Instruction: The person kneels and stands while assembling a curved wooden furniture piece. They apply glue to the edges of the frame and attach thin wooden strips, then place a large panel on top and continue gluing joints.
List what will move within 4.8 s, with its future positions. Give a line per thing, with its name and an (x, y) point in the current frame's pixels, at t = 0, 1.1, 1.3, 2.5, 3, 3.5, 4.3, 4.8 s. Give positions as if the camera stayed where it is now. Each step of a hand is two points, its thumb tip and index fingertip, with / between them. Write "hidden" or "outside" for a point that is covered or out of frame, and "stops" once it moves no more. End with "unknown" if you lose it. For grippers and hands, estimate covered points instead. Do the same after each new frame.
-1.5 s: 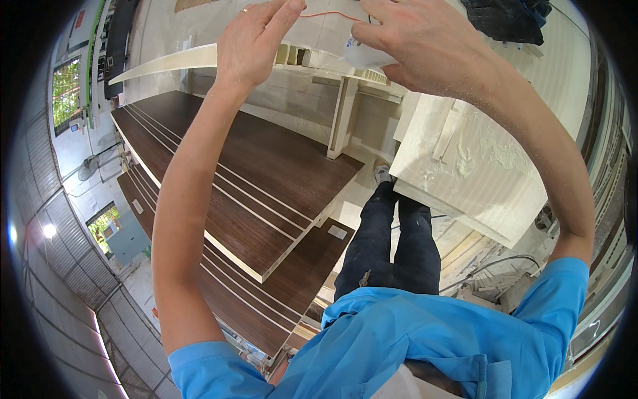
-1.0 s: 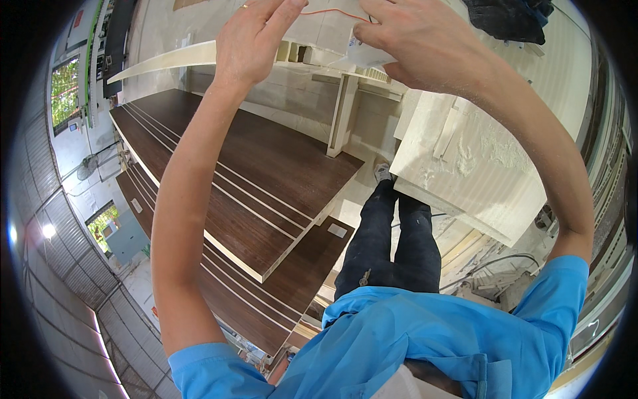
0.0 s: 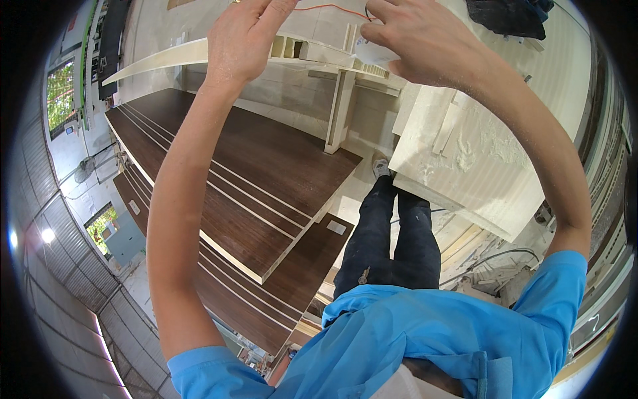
small translucent glue bottle: (375, 51) (371, 54) (395, 54) hidden hidden hidden (524, 158) (524, 158)
left hand: outside outside (278, 2)/outside outside outside outside outside/(286, 4) outside/(291, 4)
right hand: (395, 49)/(386, 33) (386, 58)/(381, 39) (412, 64)/(412, 42) (455, 148)/(474, 146) (464, 150)/(467, 149) (436, 121)/(426, 124) (327, 45)/(336, 26) (290, 35)/(317, 5)

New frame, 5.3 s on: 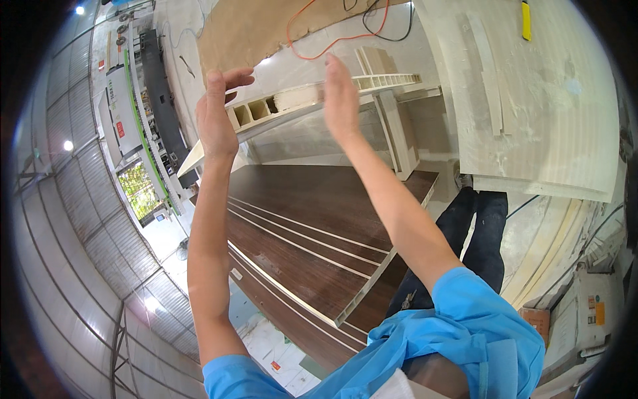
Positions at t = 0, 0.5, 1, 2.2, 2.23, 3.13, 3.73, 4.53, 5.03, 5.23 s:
small translucent glue bottle: (572, 88) (572, 88) (572, 88) (506, 93) (497, 91) (294, 77) (267, 87) (282, 83) (307, 73) (343, 56)
left hand: (210, 72)/(249, 73) (211, 77)/(243, 73) (214, 89)/(239, 83) (301, 138)/(274, 106) (277, 127)/(253, 99) (221, 78)/(238, 83) (223, 75)/(238, 83) stops
right hand: (332, 64)/(330, 53) (314, 83)/(316, 42) (557, 84)/(582, 103) (497, 108)/(505, 82) (490, 109)/(496, 80) (358, 64)/(315, 44) (336, 65)/(297, 47) (344, 62)/(312, 46) (359, 58)/(322, 38) (384, 57)/(353, 35)

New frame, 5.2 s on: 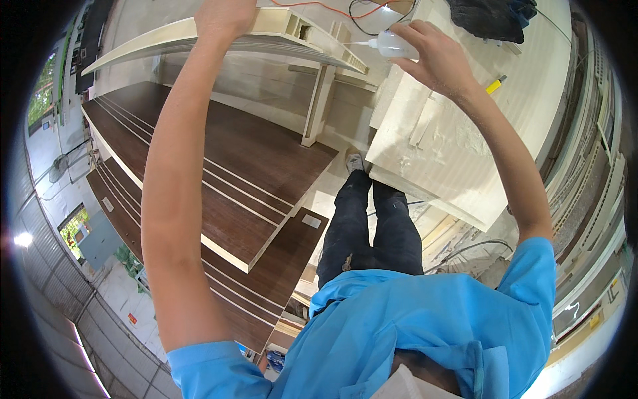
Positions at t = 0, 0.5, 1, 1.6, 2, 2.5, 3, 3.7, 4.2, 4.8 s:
small translucent glue bottle: (395, 45) (392, 59) (385, 56) (379, 53) (378, 49) (376, 42) (393, 42) (388, 51) (385, 46) (382, 42)
right hand: (400, 58)/(394, 29) (397, 68)/(393, 48) (391, 66)/(384, 44) (387, 61)/(377, 37) (389, 59)/(378, 32) (386, 56)/(374, 25) (402, 55)/(392, 22) (396, 60)/(391, 41) (392, 57)/(385, 35) (389, 52)/(381, 28)

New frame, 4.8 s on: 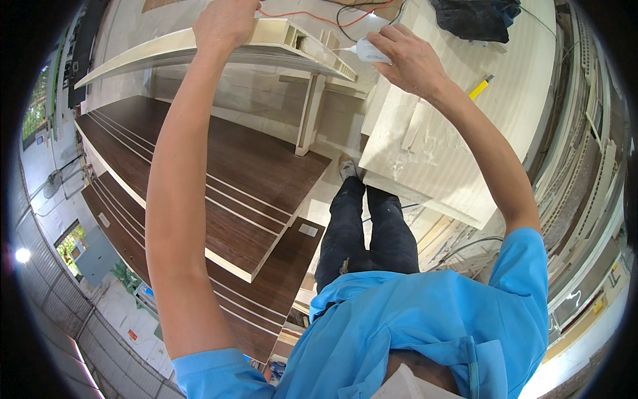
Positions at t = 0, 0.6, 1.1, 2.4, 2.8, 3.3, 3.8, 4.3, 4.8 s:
small translucent glue bottle: (372, 51) (370, 44) (368, 37) (374, 253) (388, 262) (385, 283) (373, 326) (369, 340) (347, 340)
bunch of thin pale wooden strips: (417, 120) (417, 120) (417, 120) (417, 120) (417, 120) (437, 135) (392, 238) (356, 293) (380, 292)
left hand: outside/(255, 1) outside/(256, 0) outside/(257, 1) (385, 249)/(370, 240) (401, 259)/(382, 252) (395, 279)/(378, 274) (376, 321)/(369, 321) (370, 336)/(365, 336) (353, 338)/(342, 338)
right hand: (379, 60)/(371, 37) (380, 55)/(369, 29) (378, 50)/(368, 24) (407, 145)/(421, 138) (412, 112)/(432, 111) (431, 131)/(440, 130) (419, 224)/(415, 201) (382, 280)/(379, 260) (396, 287)/(401, 272)

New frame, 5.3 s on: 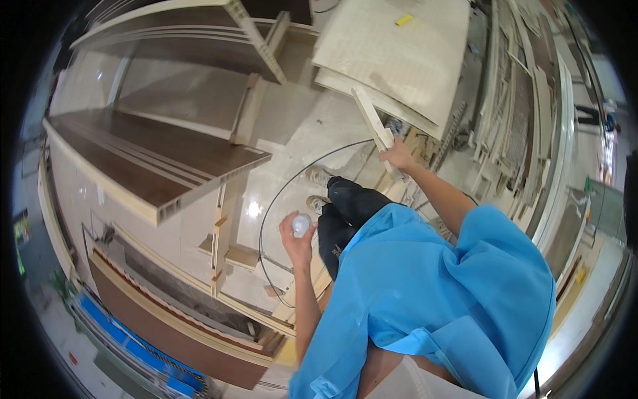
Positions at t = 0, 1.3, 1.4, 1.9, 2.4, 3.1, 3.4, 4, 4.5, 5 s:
small translucent glue bottle: (301, 225) (351, 86) (343, 89) (333, 53) (350, 43) hidden hidden hidden hidden hidden
bunch of thin pale wooden strips: (377, 130) (428, 83) (428, 83) (428, 83) (428, 83) (428, 83) (428, 83) (428, 83) hidden hidden
left hand: (317, 225)/(298, 214) (358, 92)/(352, 80) (350, 94)/(342, 83) (342, 57)/(332, 50) (351, 54)/(341, 48) (331, 89)/(338, 85) (329, 86)/(338, 84) (318, 145)/(313, 133) (117, 164)/(120, 151) (130, 134)/(141, 136)
right hand: (381, 156)/(394, 145) (364, 50)/(376, 41) (352, 48)/(359, 39) (354, 57)/(355, 47) (371, 71)/(377, 65) (346, 73)/(346, 64) (352, 81)/(345, 80) (314, 134)/(301, 128) (250, 159)/(231, 155) (218, 163)/(209, 154)

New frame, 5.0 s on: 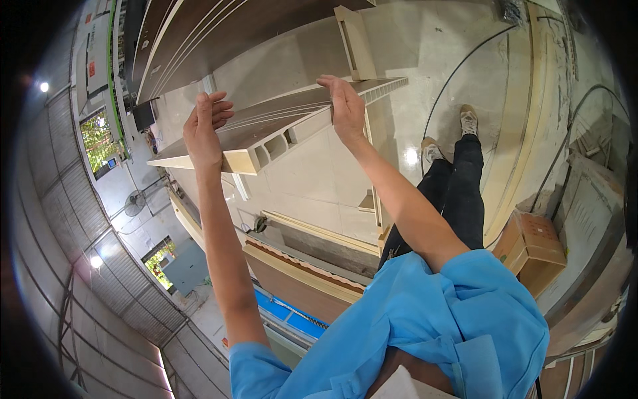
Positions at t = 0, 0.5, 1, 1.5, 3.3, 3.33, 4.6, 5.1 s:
left hand: (200, 93)/(224, 94) (199, 90)/(225, 91) (198, 89)/(222, 91) (199, 90)/(221, 92) (202, 94)/(226, 96) (201, 93)/(225, 95) (199, 173)/(183, 187) (203, 164)/(187, 176)
right hand: (338, 82)/(324, 80) (305, 90)/(294, 83) (263, 105)/(258, 91) (366, 61)/(337, 66) (312, 144)/(299, 135) (310, 143)/(297, 133) outside outside

